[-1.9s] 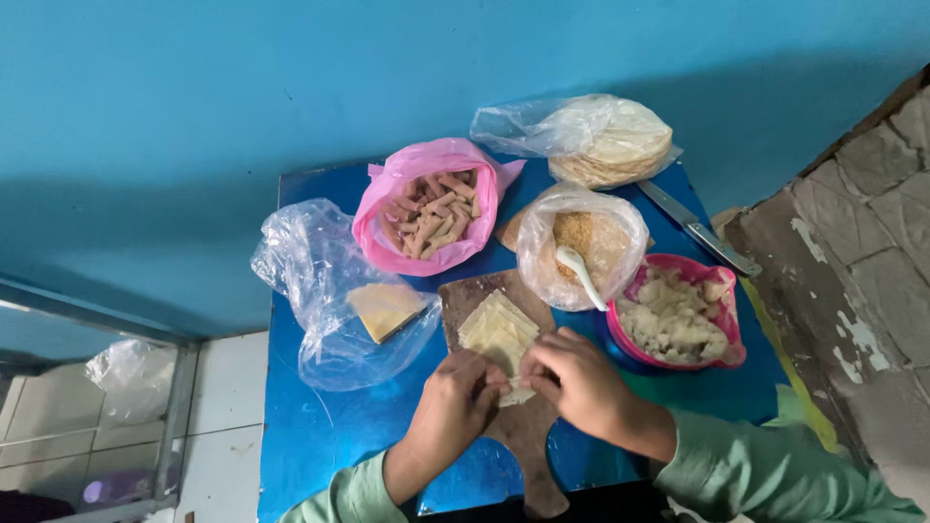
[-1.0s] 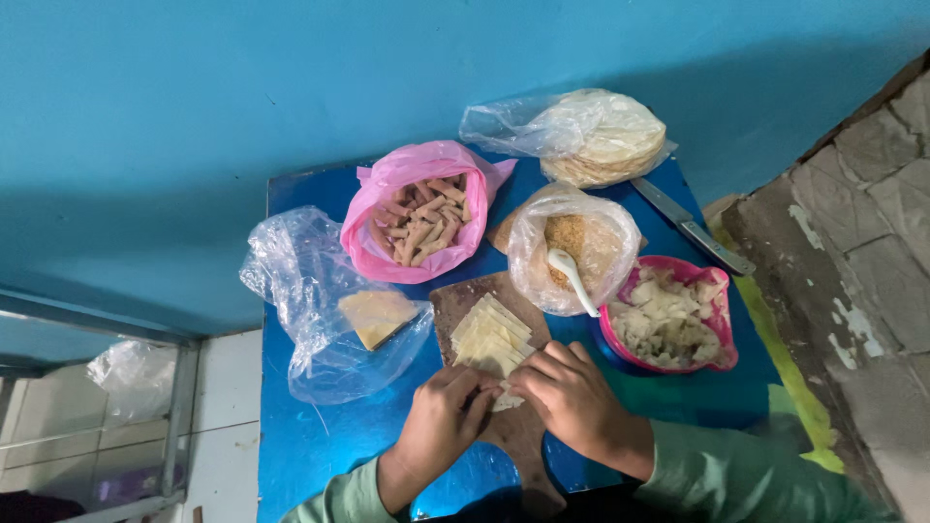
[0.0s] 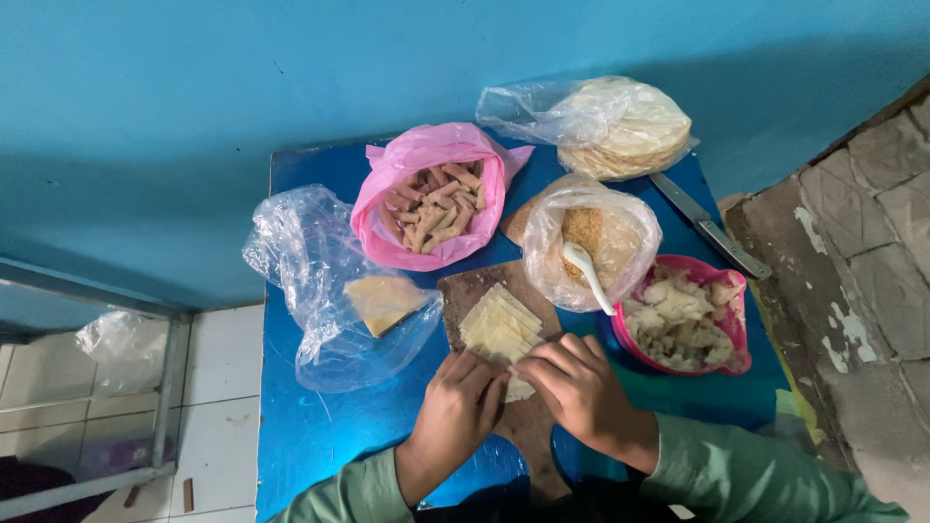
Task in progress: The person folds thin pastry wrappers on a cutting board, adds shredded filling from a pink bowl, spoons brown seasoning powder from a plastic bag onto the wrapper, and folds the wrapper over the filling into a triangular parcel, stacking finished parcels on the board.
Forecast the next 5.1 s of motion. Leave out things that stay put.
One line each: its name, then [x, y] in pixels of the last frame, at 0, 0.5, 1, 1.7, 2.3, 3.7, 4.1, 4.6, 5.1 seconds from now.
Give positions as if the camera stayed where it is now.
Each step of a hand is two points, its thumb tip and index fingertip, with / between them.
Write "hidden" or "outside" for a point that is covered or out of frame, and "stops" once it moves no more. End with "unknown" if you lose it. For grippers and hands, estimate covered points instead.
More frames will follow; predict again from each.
white plastic spoon: [589, 273] [589, 273] [589, 273] [589, 273] [589, 273] [589, 273] [589, 273] [589, 273] [590, 241]
thin pastry wrapper: [504, 362] [500, 354] [502, 345] [500, 328] [501, 315] [485, 297] [471, 262] [429, 240] [450, 291]
left hand: [502, 381]/[496, 379] [502, 378]/[491, 368] [502, 365]/[491, 361] [501, 344]/[496, 335] [495, 335]/[488, 316] [492, 314]/[486, 296] [473, 272]/[466, 258] [474, 266]/[466, 238] [463, 357]/[471, 309]
right hand: [528, 380]/[520, 366] [536, 378]/[515, 354] [534, 370]/[514, 351] [538, 352]/[507, 324] [539, 339]/[512, 302] [538, 374]/[529, 360] [538, 380]/[530, 366] [587, 317]/[588, 280] [584, 254]/[580, 235]

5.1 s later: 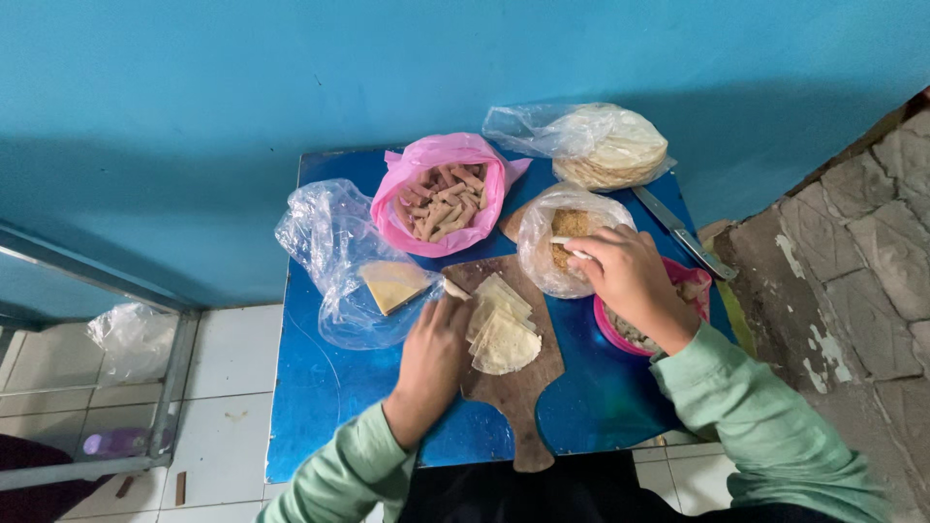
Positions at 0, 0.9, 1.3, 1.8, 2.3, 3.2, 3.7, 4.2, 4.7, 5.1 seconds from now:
white plastic spoon: [577, 248] [598, 256] [538, 329] [562, 307] [574, 257] stops
left hand: [462, 349]/[471, 306] [455, 270]/[464, 220] [478, 358]/[470, 349] [488, 359]/[477, 357] [504, 352]/[498, 332] [504, 365]/[507, 338] [501, 364]/[503, 343] [511, 357]/[503, 347] [502, 362]/[503, 339] [499, 348]/[497, 337]
right hand: [571, 260]/[569, 244] [631, 244]/[614, 245] [560, 326]/[550, 318] [580, 335]/[574, 318] [542, 343]/[545, 328] [532, 352]/[526, 343] [534, 364]/[526, 354] [524, 347]/[528, 339] [530, 351]/[516, 342] [521, 343]/[518, 335]

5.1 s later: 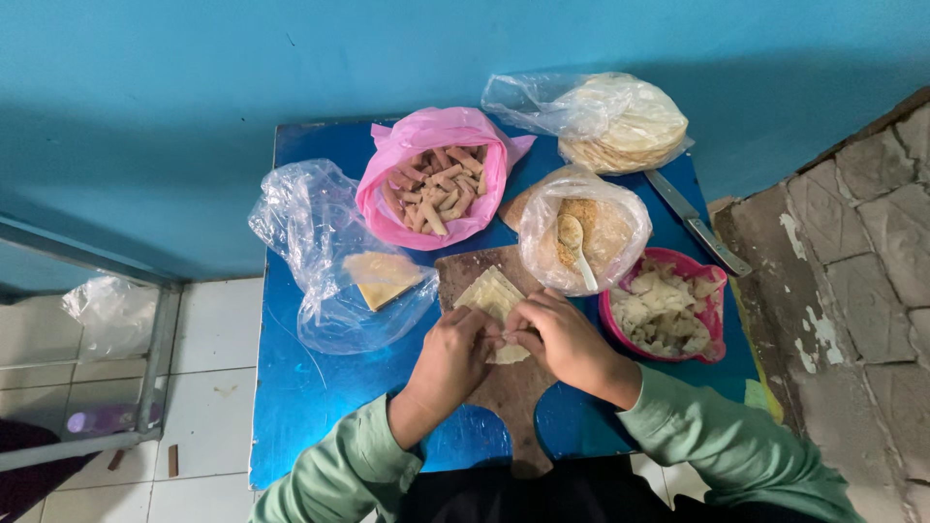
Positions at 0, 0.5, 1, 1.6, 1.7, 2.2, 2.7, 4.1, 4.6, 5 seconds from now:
white plastic spoon: [578, 250] [578, 250] [578, 250] [578, 250] [578, 250] [578, 250] [578, 250] [608, 223] [536, 316] [526, 329]
thin pastry wrapper: [501, 330] [500, 324] [494, 323] [488, 309] [489, 306] [483, 285] [465, 282] hidden hidden hidden
left hand: [494, 343]/[492, 332] [492, 349]/[494, 332] [489, 345]/[486, 333] [484, 334]/[477, 309] [482, 333]/[474, 303] [485, 329]/[465, 299] [469, 295]/[462, 281] [488, 249]/[491, 208] [471, 340]/[458, 332] [475, 343]/[465, 335]
right hand: [517, 338]/[514, 330] [523, 333]/[512, 328] [513, 335]/[506, 324] [515, 339]/[499, 309] [518, 336]/[501, 306] [514, 298]/[506, 273] [568, 302]/[570, 261] [640, 216]/[632, 210] [583, 319]/[570, 307] [572, 334]/[561, 324]

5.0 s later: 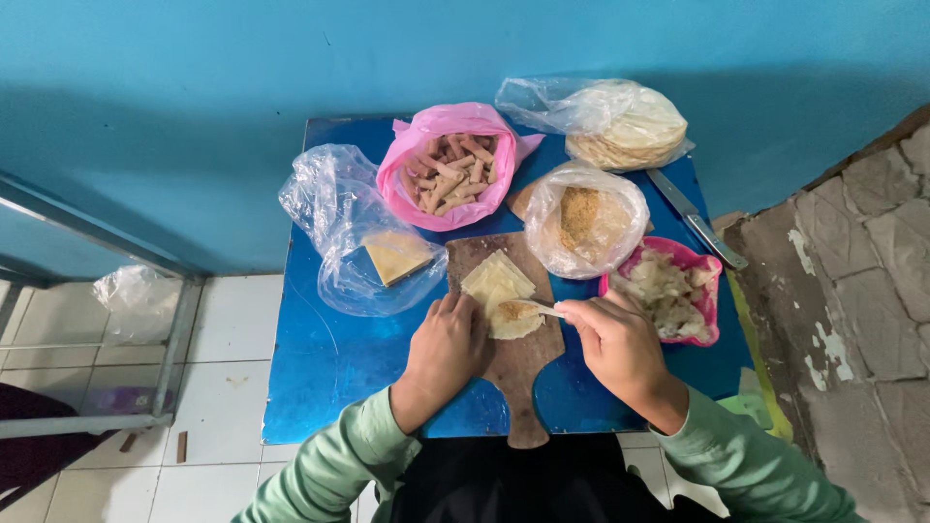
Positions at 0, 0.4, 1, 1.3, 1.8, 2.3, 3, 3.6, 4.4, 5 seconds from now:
white plastic spoon: [530, 309] [532, 310] [613, 244] [593, 234] stops
thin pastry wrapper: [511, 315] [515, 316] [510, 314] [511, 314] [509, 319] [508, 316] [504, 308] [503, 308] [500, 299] [495, 286]
left hand: [482, 324]/[472, 316] [492, 317]/[482, 298] [489, 317]/[485, 307] [493, 325]/[496, 320] [500, 329]/[500, 317] [498, 340]/[505, 327] [500, 325]/[492, 315] [497, 330]/[499, 316] [494, 320]/[495, 313] [491, 308]/[489, 305]
right hand: [573, 315]/[563, 304] [580, 321]/[568, 310] [657, 256]/[648, 243] [571, 291]/[570, 269] [530, 332]/[536, 318] [528, 334]/[524, 318] [520, 324]/[526, 316] [521, 325]/[515, 315] [521, 316]/[508, 304] [516, 308]/[505, 293]

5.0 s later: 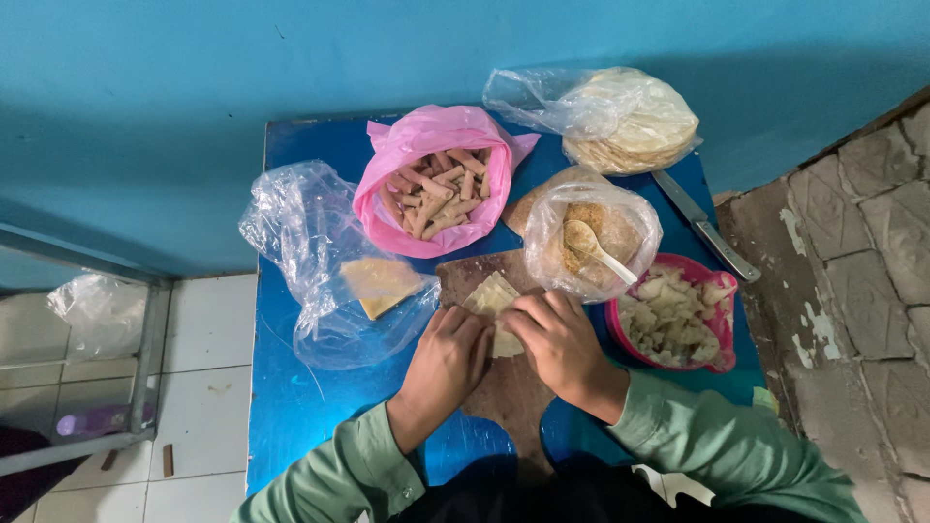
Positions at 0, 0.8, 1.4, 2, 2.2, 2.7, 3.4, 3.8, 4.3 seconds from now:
white plastic spoon: [599, 251] [599, 251] [600, 251] [598, 239] [597, 240] [587, 282] [532, 332] [600, 251] [594, 271]
thin pastry wrapper: [494, 315] [486, 294] [444, 194] hidden hidden hidden hidden hidden hidden
left hand: [489, 334]/[486, 330] [488, 330]/[476, 297] [460, 223]/[421, 181] [483, 332]/[466, 314] [483, 334]/[465, 321] [474, 330]/[462, 324] [473, 337]/[462, 330] [471, 329]/[460, 327] [482, 330]/[474, 319]
right hand: [517, 333]/[503, 317] [528, 303]/[517, 271] [615, 268]/[631, 245] [615, 249]/[617, 241] [620, 246]/[621, 240] [625, 293]/[620, 283] [572, 365]/[560, 344] [613, 272]/[617, 251] [536, 339]/[542, 330]

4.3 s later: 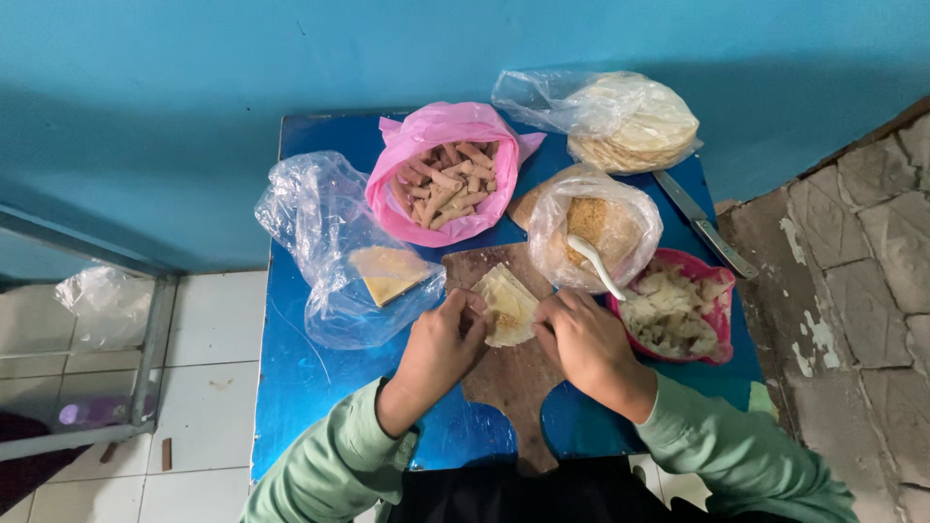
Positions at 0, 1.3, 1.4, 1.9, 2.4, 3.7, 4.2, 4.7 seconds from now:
left hand: [484, 320]/[477, 309] [490, 340]/[499, 325] [494, 336]/[501, 325] [496, 328]/[493, 320] [491, 322]/[483, 316] [495, 335]/[495, 321] [495, 324]/[490, 315] [489, 324]/[476, 310]
right hand: [537, 330]/[543, 321] [521, 349]/[517, 328] [522, 348]/[516, 330] [513, 329]/[519, 321] [510, 326]/[523, 309] [517, 338]/[511, 320] [514, 326]/[521, 314] [515, 323]/[509, 309]

